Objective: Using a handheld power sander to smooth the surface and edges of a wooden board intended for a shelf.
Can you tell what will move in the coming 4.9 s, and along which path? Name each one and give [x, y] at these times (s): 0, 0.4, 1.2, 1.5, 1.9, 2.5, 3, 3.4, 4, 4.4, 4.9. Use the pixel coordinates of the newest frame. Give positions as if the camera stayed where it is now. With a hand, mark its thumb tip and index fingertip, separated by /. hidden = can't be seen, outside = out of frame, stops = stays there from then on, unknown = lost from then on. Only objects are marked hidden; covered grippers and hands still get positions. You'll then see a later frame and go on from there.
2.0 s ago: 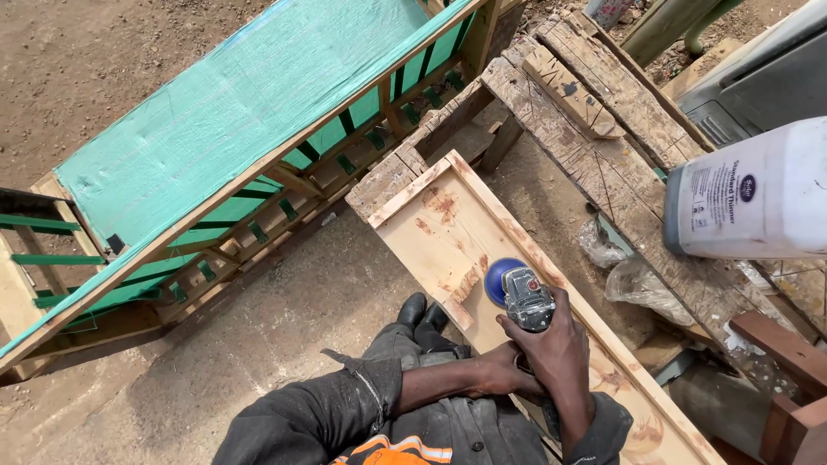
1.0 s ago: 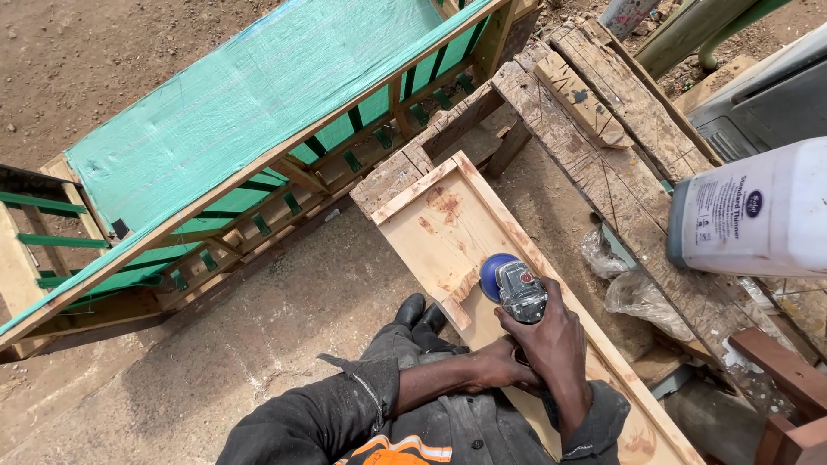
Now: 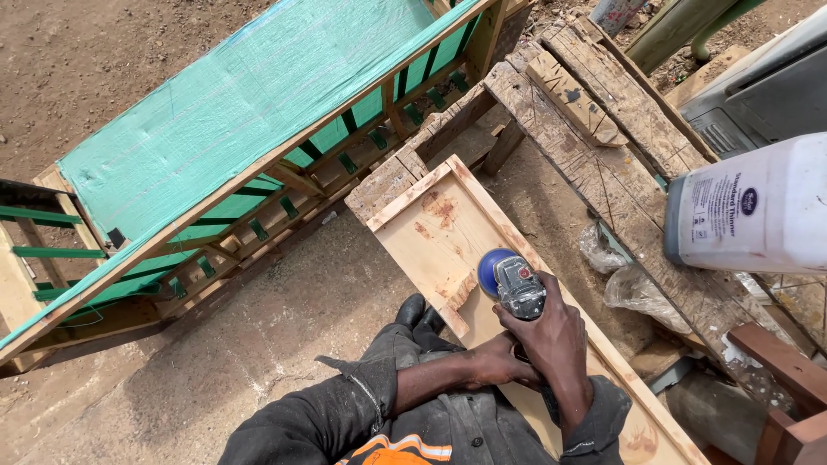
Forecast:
handheld power sander with blue disc: [521, 293] [519, 295] [533, 316] [544, 322] [543, 335] [535, 309] [526, 295] [521, 289] [518, 291] stops
left hand: [545, 378]/[552, 355] [545, 382]/[551, 363] [553, 408]/[560, 392] [561, 418]/[564, 403] [554, 424]/[554, 407] [558, 396]/[559, 383] [549, 379]/[556, 364] [545, 373]/[554, 357] [543, 376]/[553, 360] stops
right hand: [496, 307]/[536, 276] [496, 309]/[537, 277] [508, 330]/[552, 300] [519, 336]/[566, 308] [520, 348]/[557, 322] [513, 326]/[553, 289] [503, 311]/[542, 279] [499, 304]/[537, 271] [495, 307]/[536, 274] stops

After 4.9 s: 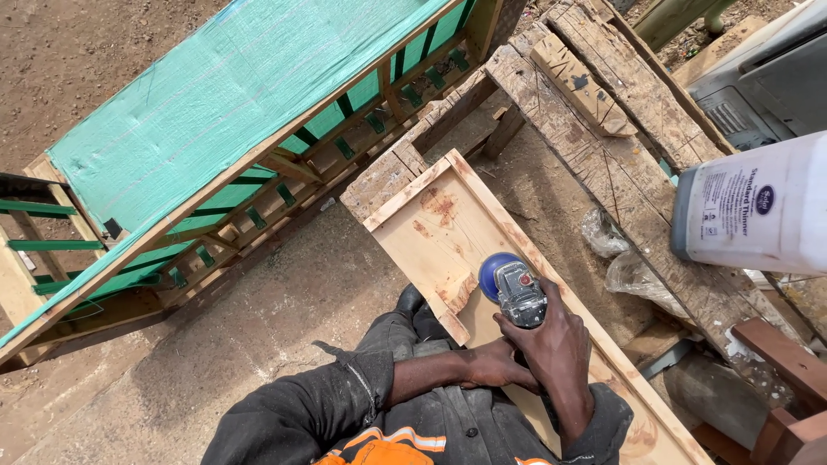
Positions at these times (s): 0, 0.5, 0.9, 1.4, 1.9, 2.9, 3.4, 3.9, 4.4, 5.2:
handheld power sander with blue disc: [521, 301] [568, 354] [618, 402] [621, 422] [563, 369] [577, 376] [542, 384] [561, 431] [394, 421] [371, 311]
left hand: [543, 386]/[556, 366] [548, 435]/[542, 427] [528, 348]/[529, 345] [494, 262]/[475, 242] [464, 243]/[451, 240] [408, 271]/[404, 259] [426, 321]/[425, 316] [418, 285]/[432, 251] [324, 383]/[350, 379] [328, 413]/[348, 377]
right hand: [498, 317]/[540, 281] [538, 362]/[582, 338] [583, 401]/[631, 388] [587, 421]/[633, 410] [535, 382]/[579, 353] [545, 385]/[590, 361] [515, 398]/[558, 364] [525, 426]/[579, 416] [358, 410]/[423, 408] [330, 316]/[403, 313]

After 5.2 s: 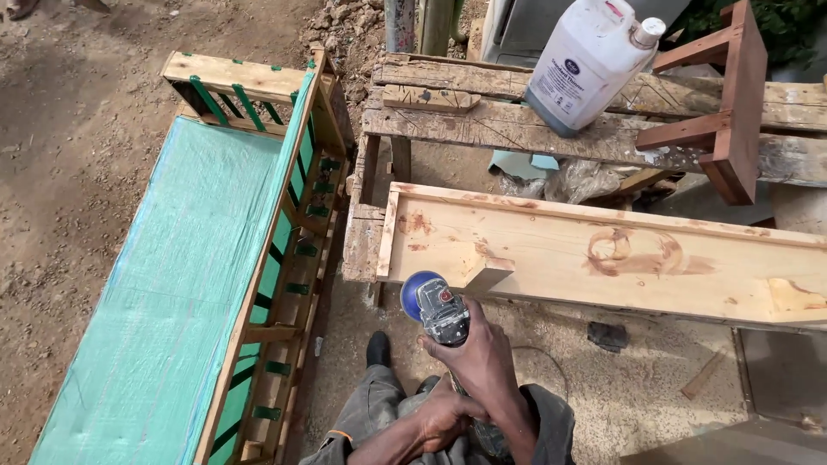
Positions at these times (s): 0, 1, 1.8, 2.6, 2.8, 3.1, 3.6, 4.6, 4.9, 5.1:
handheld power sander with blue disc: [443, 316] [430, 269] [430, 266] [421, 259] [421, 256] [423, 253] [427, 232] [429, 236] [429, 242] [428, 243]
left hand: [485, 417]/[472, 384] [433, 359]/[435, 357] [433, 360]/[437, 350] [426, 345]/[428, 343] [429, 345]/[441, 326] [428, 343]/[445, 318] [434, 318]/[444, 296] [438, 326]/[449, 300] [437, 334]/[451, 309] [437, 334]/[441, 311]
right hand: [422, 341]/[464, 297] [400, 267]/[446, 255] [397, 259]/[441, 248] [389, 251]/[432, 238] [387, 245]/[429, 232] [387, 240]/[430, 228] [393, 222]/[434, 211] stops

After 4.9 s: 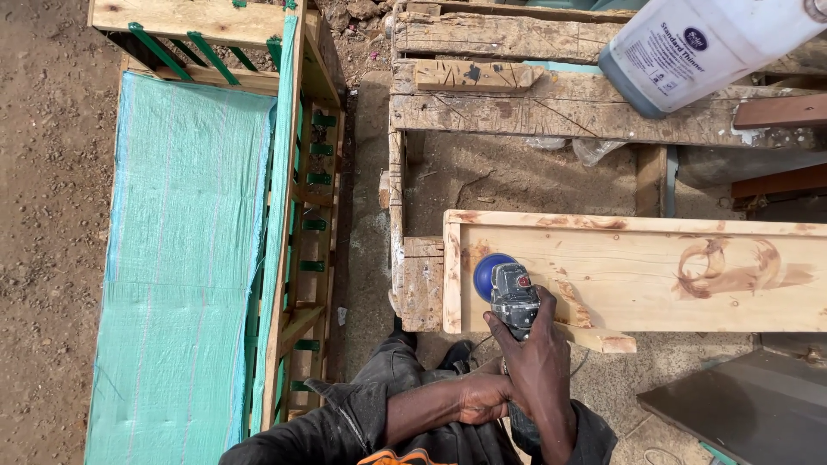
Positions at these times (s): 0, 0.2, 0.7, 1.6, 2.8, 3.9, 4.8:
handheld power sander with blue disc: [516, 302] [511, 298] [502, 280] [502, 285] [510, 280] [516, 328] [526, 295]
left hand: [535, 410]/[535, 361] [530, 402]/[516, 351] [524, 382]/[508, 333] [525, 390]/[525, 351] [531, 384]/[517, 336] [533, 442]/[542, 428] [534, 399]/[530, 351]
right hand: [490, 316]/[532, 289] [485, 312]/[528, 285] [475, 295]/[516, 267] [475, 298]/[516, 270] [483, 292]/[528, 264] [490, 344]/[535, 317] [501, 308]/[548, 287]

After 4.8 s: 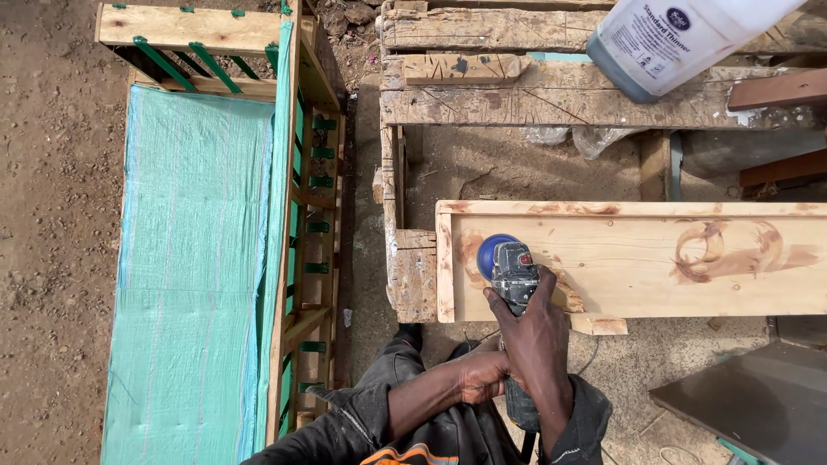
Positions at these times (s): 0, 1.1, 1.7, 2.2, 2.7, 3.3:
handheld power sander with blue disc: [516, 280] [518, 292] [490, 278] [510, 317] [508, 274] [491, 291]
left hand: [528, 385]/[525, 339] [529, 396]/[530, 364] [514, 383]/[513, 347] [527, 423]/[537, 420] [519, 372]/[518, 351] [517, 393]/[524, 387]
right hand: [488, 292]/[535, 270] [491, 307]/[539, 284] [464, 296]/[506, 270] [487, 336]/[531, 308] [484, 289]/[528, 270] [465, 312]/[504, 288]

